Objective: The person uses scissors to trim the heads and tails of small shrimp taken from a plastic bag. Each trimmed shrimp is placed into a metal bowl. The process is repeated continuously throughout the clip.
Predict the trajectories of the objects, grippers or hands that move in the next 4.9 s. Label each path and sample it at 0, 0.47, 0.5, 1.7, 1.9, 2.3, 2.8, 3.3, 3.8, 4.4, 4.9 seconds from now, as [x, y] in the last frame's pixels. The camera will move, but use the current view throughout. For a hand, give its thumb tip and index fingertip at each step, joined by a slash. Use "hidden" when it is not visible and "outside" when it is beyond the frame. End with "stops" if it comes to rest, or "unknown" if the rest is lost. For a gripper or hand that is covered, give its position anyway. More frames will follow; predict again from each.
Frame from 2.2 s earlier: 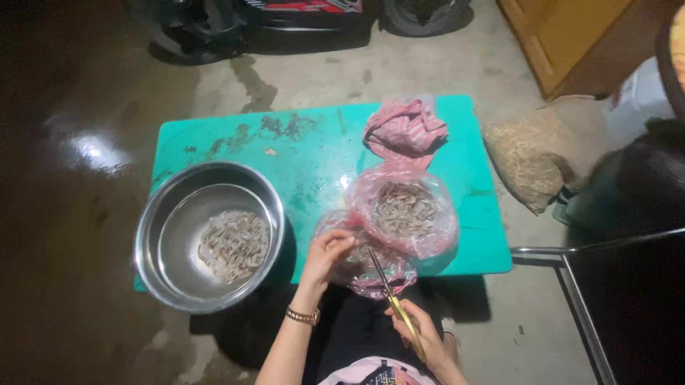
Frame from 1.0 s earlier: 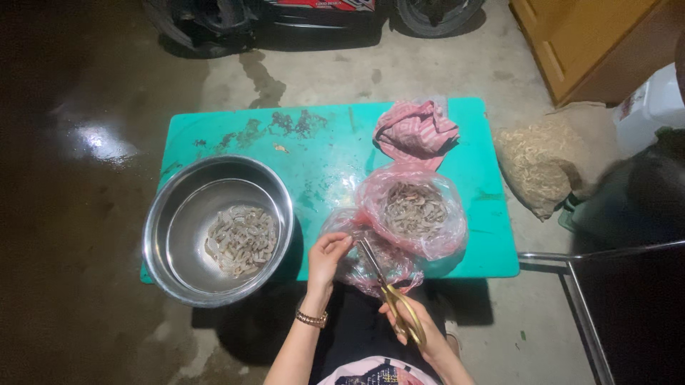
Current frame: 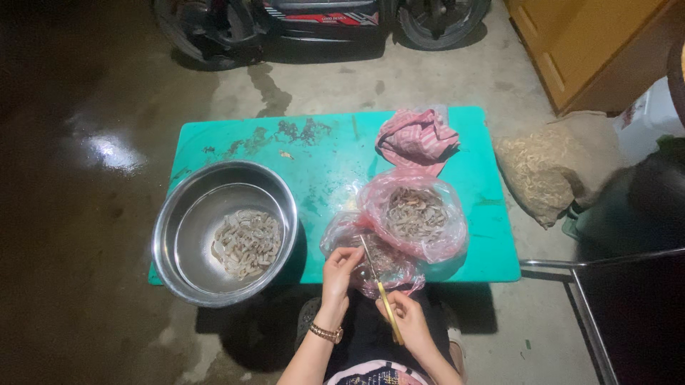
gold-handled scissors: [382, 290] [392, 280] [393, 281] [416, 294] [418, 293] [417, 301] [486, 283] [458, 201] [490, 160] [479, 187] [461, 180]
pink plastic bag of shrimp: [415, 217] [415, 217] [415, 217] [415, 217] [415, 217] [415, 217] [416, 217] [413, 211] [416, 198] [415, 212] [415, 218]
small gray shrimp: [363, 251] [326, 245] [317, 243] hidden hidden hidden hidden hidden hidden hidden hidden
left hand: [360, 252]/[359, 252] [322, 249]/[320, 245] [313, 248]/[310, 244] [366, 258]/[358, 253] [355, 257]/[358, 241] [387, 223]/[392, 213] [391, 190]/[397, 180] [366, 179]/[385, 156] [377, 167]/[379, 175] [371, 184]/[369, 186] [370, 198]/[391, 180]
right hand: [378, 305]/[383, 311] [388, 296]/[389, 297] [387, 297]/[391, 296] [416, 316]/[431, 300] [420, 317]/[431, 307] [418, 323]/[420, 321] [457, 293]/[469, 298] [457, 211]/[472, 208] [459, 161]/[460, 160] [458, 188]/[452, 189] [451, 190]/[446, 183]

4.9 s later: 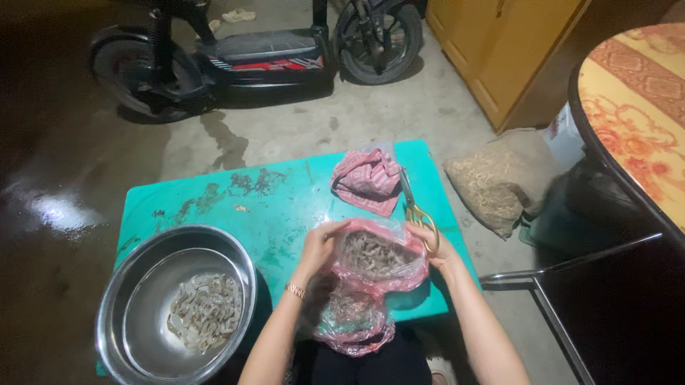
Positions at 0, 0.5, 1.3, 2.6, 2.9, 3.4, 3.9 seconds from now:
gold-handled scissors: [414, 211] [438, 214] [427, 255] [411, 317] [396, 336] [360, 341] [362, 339]
small gray shrimp: hidden hidden hidden [366, 232] [351, 253] [322, 290] [331, 301]
left hand: [331, 240]/[348, 220] [365, 279]/[360, 241] [354, 272]/[348, 251] [357, 236]/[357, 228] [345, 258]/[345, 247] [318, 296]/[315, 289] [324, 301]/[325, 296]
right hand: [407, 222]/[402, 215] [413, 212]/[414, 213] [412, 262]/[411, 259] [408, 340]/[406, 326] [395, 358]/[390, 341] [372, 351]/[354, 362] [362, 352]/[355, 350]

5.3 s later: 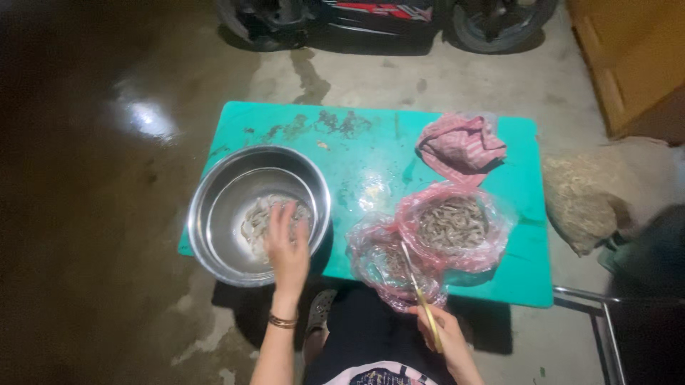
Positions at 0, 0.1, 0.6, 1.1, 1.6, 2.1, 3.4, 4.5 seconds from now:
gold-handled scissors: [421, 297] [421, 301] [425, 313] [430, 314] [420, 310] [414, 302] [422, 312] [414, 308]
small gray shrimp: hidden hidden hidden [436, 207] [399, 260] [388, 260] hidden hidden
small gray shrimp: hidden hidden hidden hidden hidden hidden [430, 229] [381, 254]
left hand: [304, 223]/[293, 204] [350, 226]/[345, 209] [444, 216]/[443, 214] [431, 212]/[433, 203] [392, 259]/[394, 254] [384, 260]/[385, 256] [427, 232]/[421, 225] [376, 260]/[377, 250]
right hand: [421, 312]/[412, 313] [421, 318]/[413, 317] [421, 333]/[420, 333] [427, 336]/[422, 329] [415, 335]/[414, 318] [414, 321]/[406, 322] [422, 328]/[412, 329] [416, 326]/[405, 320]

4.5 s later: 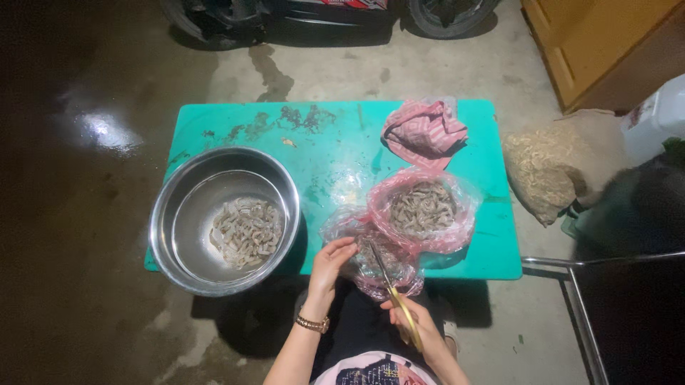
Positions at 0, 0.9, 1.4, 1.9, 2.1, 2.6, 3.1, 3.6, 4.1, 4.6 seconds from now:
gold-handled scissors: [393, 292] [386, 285] [393, 281] [396, 281] [401, 285] [409, 291] [408, 295] [391, 289] [398, 284] [396, 284]
small gray shrimp: [356, 244] [367, 253] [361, 246] hidden hidden hidden hidden hidden hidden hidden
small gray shrimp: hidden hidden hidden hidden hidden hidden [378, 213] [368, 249] [359, 246] hidden
left hand: [352, 250]/[352, 241] [363, 252]/[362, 249] [359, 247]/[358, 241] [286, 222]/[277, 206] [369, 220]/[370, 209] [398, 202]/[400, 197] [373, 218]/[373, 212] [362, 250]/[363, 246] [353, 246]/[352, 239] [337, 216]/[334, 206]
right hand: [396, 310]/[385, 305] [385, 301]/[377, 302] [394, 294]/[385, 299] [400, 295]/[389, 301] [404, 297]/[393, 303] [410, 306]/[399, 311] [409, 314]/[400, 307] [390, 309]/[384, 302] [398, 295]/[389, 300] [399, 296]/[390, 302]

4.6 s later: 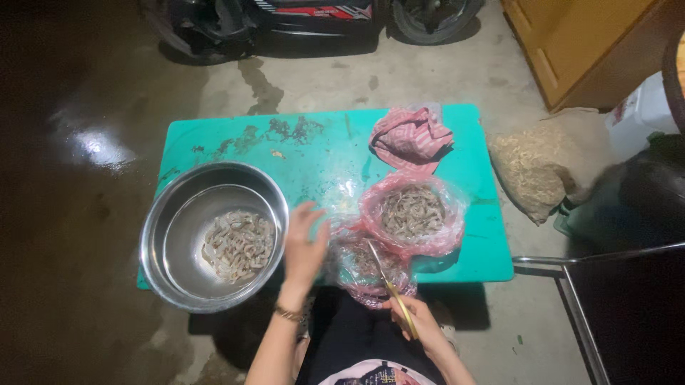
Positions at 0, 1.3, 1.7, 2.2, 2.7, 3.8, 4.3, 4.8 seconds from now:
small gray shrimp: hidden [370, 239] [359, 257] [358, 257] hidden hidden hidden hidden
small gray shrimp: hidden hidden hidden hidden hidden [376, 220] [359, 251] [358, 249]
left hand: [327, 225]/[324, 215] [365, 241]/[366, 235] [354, 258]/[356, 254] [353, 257]/[354, 254] [287, 235]/[282, 220] [372, 222]/[372, 213] [355, 251]/[355, 246] [354, 251]/[355, 244]
right hand: [394, 302]/[385, 308] [399, 318]/[390, 310] [382, 316]/[376, 309] [382, 310]/[376, 315] [392, 303]/[381, 308] [401, 315]/[389, 312] [382, 316]/[380, 307] [391, 303]/[384, 307]

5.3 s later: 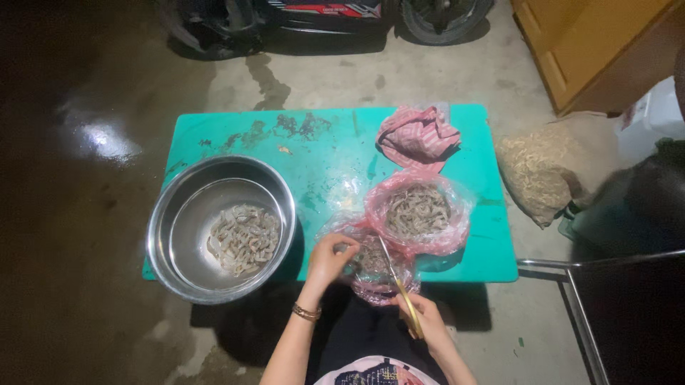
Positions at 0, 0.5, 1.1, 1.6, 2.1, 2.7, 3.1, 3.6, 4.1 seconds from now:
gold-handled scissors: [400, 287] [394, 294] [395, 291] [409, 297] [402, 298] [386, 293] [396, 288] [398, 296] [403, 298]
small gray shrimp: hidden hidden hidden [398, 201] [369, 239] [360, 257] [292, 239] hidden hidden
left hand: [356, 248]/[353, 244] [345, 238]/[350, 237] [367, 220]/[369, 210] [393, 201]/[392, 192] [364, 243]/[363, 240] [358, 258]/[358, 255] [286, 240]/[283, 232] [399, 215]/[401, 210] [401, 212]/[398, 207]
right hand: [401, 299]/[392, 304] [403, 305]/[386, 313] [400, 303]/[387, 311] [412, 313]/[400, 316] [404, 319]/[395, 310] [388, 308]/[382, 313] [399, 300]/[387, 306] [400, 313]/[391, 317] [403, 315]/[394, 321]

